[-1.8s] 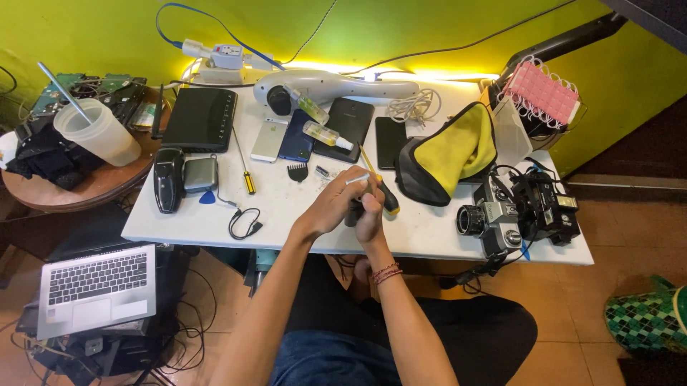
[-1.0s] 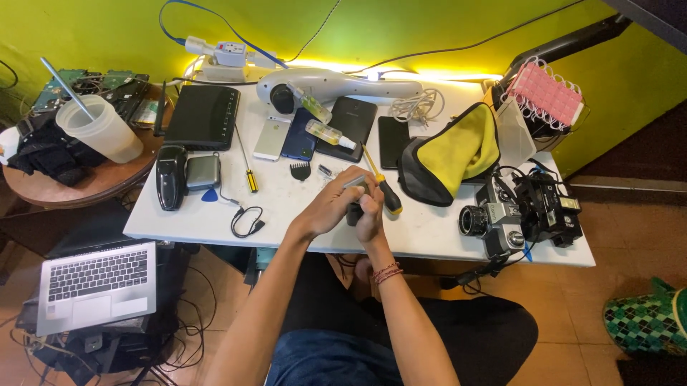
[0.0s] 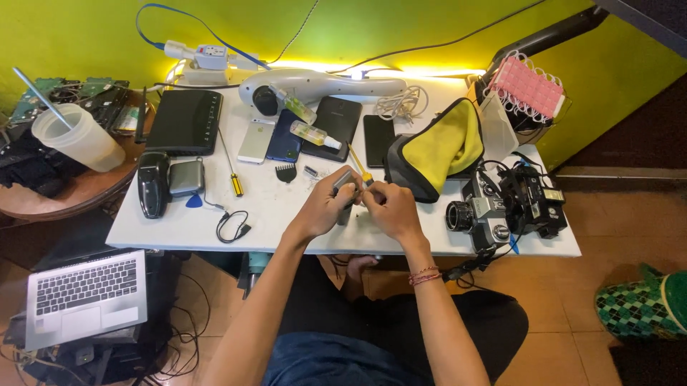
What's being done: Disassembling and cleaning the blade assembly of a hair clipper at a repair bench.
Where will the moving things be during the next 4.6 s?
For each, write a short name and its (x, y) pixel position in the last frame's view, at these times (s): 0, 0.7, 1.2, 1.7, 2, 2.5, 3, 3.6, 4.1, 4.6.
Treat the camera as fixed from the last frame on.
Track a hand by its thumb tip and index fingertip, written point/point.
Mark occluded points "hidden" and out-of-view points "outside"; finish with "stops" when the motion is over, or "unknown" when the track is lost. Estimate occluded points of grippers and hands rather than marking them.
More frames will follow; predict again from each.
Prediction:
dark gray hair clipper: (345, 198) (354, 188) (343, 185) (343, 181) (342, 180) (336, 183) stops
left hand: (356, 184)/(365, 191) (372, 185)/(367, 192) (357, 176)/(360, 185) (358, 177)/(359, 184) (357, 178)/(359, 185) (352, 176)/(356, 184) (343, 174)/(351, 182) stops
right hand: (365, 194)/(365, 201) (375, 194)/(370, 191) (369, 180)/(367, 177) (360, 181)/(359, 171) (360, 180)/(356, 174) (354, 183)/(349, 175) (349, 183)/(343, 176) (349, 185)/(346, 174) stops

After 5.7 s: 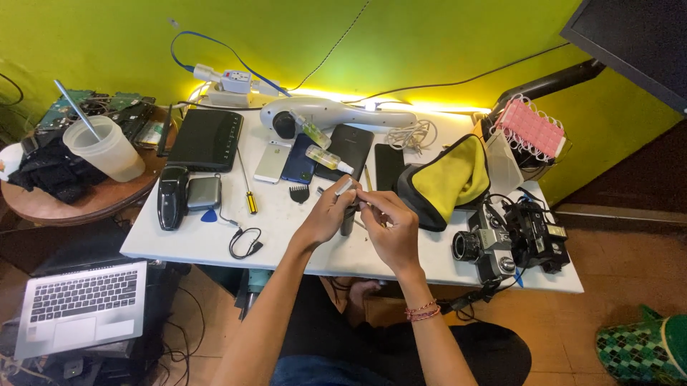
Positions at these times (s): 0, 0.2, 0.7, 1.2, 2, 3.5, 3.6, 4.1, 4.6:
left hand: (355, 188)/(365, 200) (354, 189)/(365, 199) (350, 186)/(361, 198) (350, 186)/(361, 197) (357, 191)/(366, 199) (361, 190)/(367, 198) (364, 191)/(369, 199) (373, 197)/(371, 206) (365, 194)/(372, 203)
right hand: (364, 206)/(358, 192) (366, 207)/(360, 194) (359, 205)/(352, 194) (362, 206)/(353, 195) (359, 199)/(361, 193) (368, 201)/(363, 194) (369, 201)/(366, 193) (371, 201)/(374, 194) (365, 201)/(367, 196)

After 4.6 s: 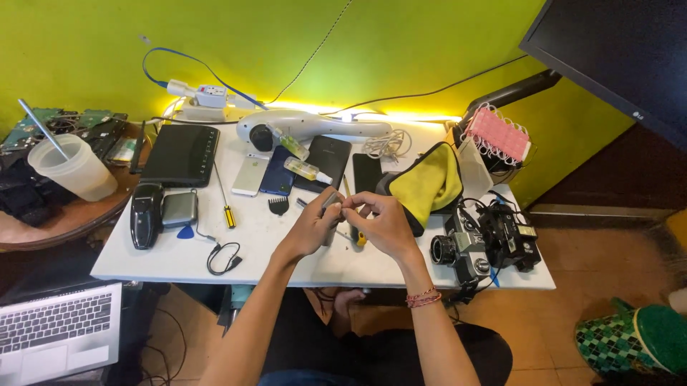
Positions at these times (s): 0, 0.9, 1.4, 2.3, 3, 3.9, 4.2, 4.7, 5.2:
dark gray hair clipper: (331, 216) (325, 217) (334, 209) (332, 210) (335, 210) (327, 212) (320, 216) (317, 215) (323, 214)
left hand: (341, 203)/(348, 211) (332, 196)/(340, 204) (343, 202)/(349, 212) (344, 203)/(344, 215) (345, 205)/(343, 215) (339, 200)/(344, 212) (322, 195)/(334, 206) (315, 195)/(328, 202) (326, 193)/(338, 201)
right hand: (341, 210)/(343, 205) (339, 218)/(334, 203) (351, 213)/(345, 205) (344, 213)/(345, 207) (347, 213)/(347, 208) (344, 209)/(340, 204) (335, 211)/(326, 202) (328, 210)/(319, 199) (337, 206)/(329, 198)

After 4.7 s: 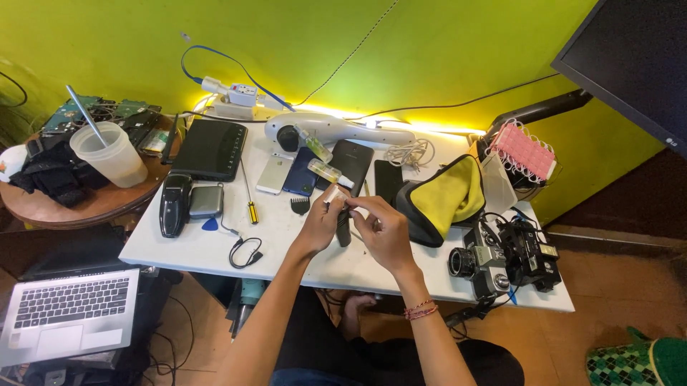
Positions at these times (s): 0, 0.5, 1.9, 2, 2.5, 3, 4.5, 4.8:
dark gray hair clipper: (341, 217) (347, 216) (351, 214) (352, 215) (357, 212) (356, 208) (357, 214) (356, 214)
left hand: (340, 196)/(353, 204) (352, 196)/(362, 205) (362, 200)/(369, 209) stops
right hand: (353, 212)/(345, 201) (363, 209)/(355, 200) (369, 210)/(367, 203) (370, 210)/(368, 203) (371, 209)/(373, 203) (369, 244)/(365, 236) (373, 212)/(371, 210) (371, 214)/(369, 211)

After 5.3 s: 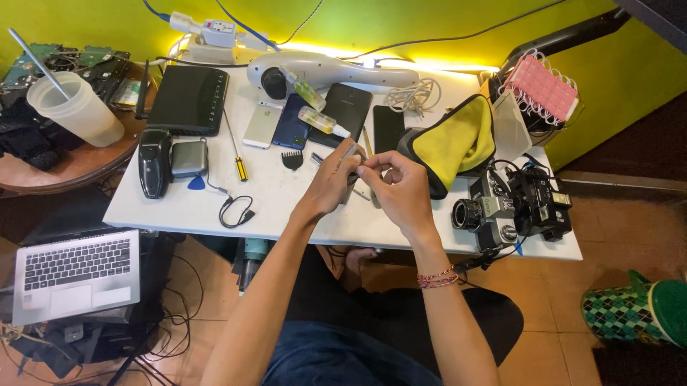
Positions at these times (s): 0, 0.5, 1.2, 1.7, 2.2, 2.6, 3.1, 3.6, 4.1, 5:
dark gray hair clipper: (349, 172) (345, 176) (347, 173) (348, 171) (337, 175) (332, 174) (335, 174) (339, 176) (336, 176) (332, 163)
large yellow and black screwdriver: (369, 153) (369, 153) (369, 153) (369, 153) (369, 153) (369, 153) (369, 153) (369, 153) (369, 153) (367, 173)
left hand: (358, 154)/(365, 169) (351, 153)/(363, 164) (351, 156)/(362, 164) (352, 156)/(362, 165) (337, 151)/(350, 160) (330, 151)/(346, 159) (337, 152)/(350, 162) (340, 153)/(351, 162) (337, 154)/(350, 168) (333, 153)/(344, 163)
right hand: (360, 171)/(364, 164) (352, 166)/(364, 154) (353, 168)/(359, 157) (356, 168)/(361, 162) (340, 165)/(348, 159) (339, 166)/(345, 158) (340, 166)/(344, 146) (393, 102)/(432, 41) (360, 163)/(368, 124) (372, 185)/(381, 170)

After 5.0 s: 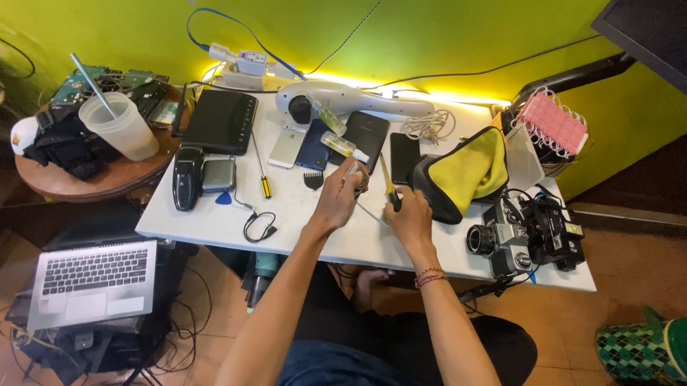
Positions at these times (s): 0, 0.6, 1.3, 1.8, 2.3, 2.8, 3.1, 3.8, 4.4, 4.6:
large yellow and black screwdriver: (392, 193) (425, 178) (423, 204) (422, 203) (407, 192) (410, 184) (411, 183) (419, 190) (426, 183) (426, 178)
left hand: (359, 174)/(368, 184) (364, 169)/(367, 183) (368, 175)/(371, 188) (369, 175)/(368, 188) (368, 175)/(368, 187) (370, 176)/(371, 188) stops
right hand: (389, 206)/(398, 192) (434, 194)/(431, 171) (437, 210)/(438, 197) (442, 208)/(439, 189) (430, 188)/(433, 177) (439, 182)/(439, 172) (420, 173)/(447, 186) (431, 200)/(434, 177) (436, 181)/(433, 165) (424, 178)/(428, 179)

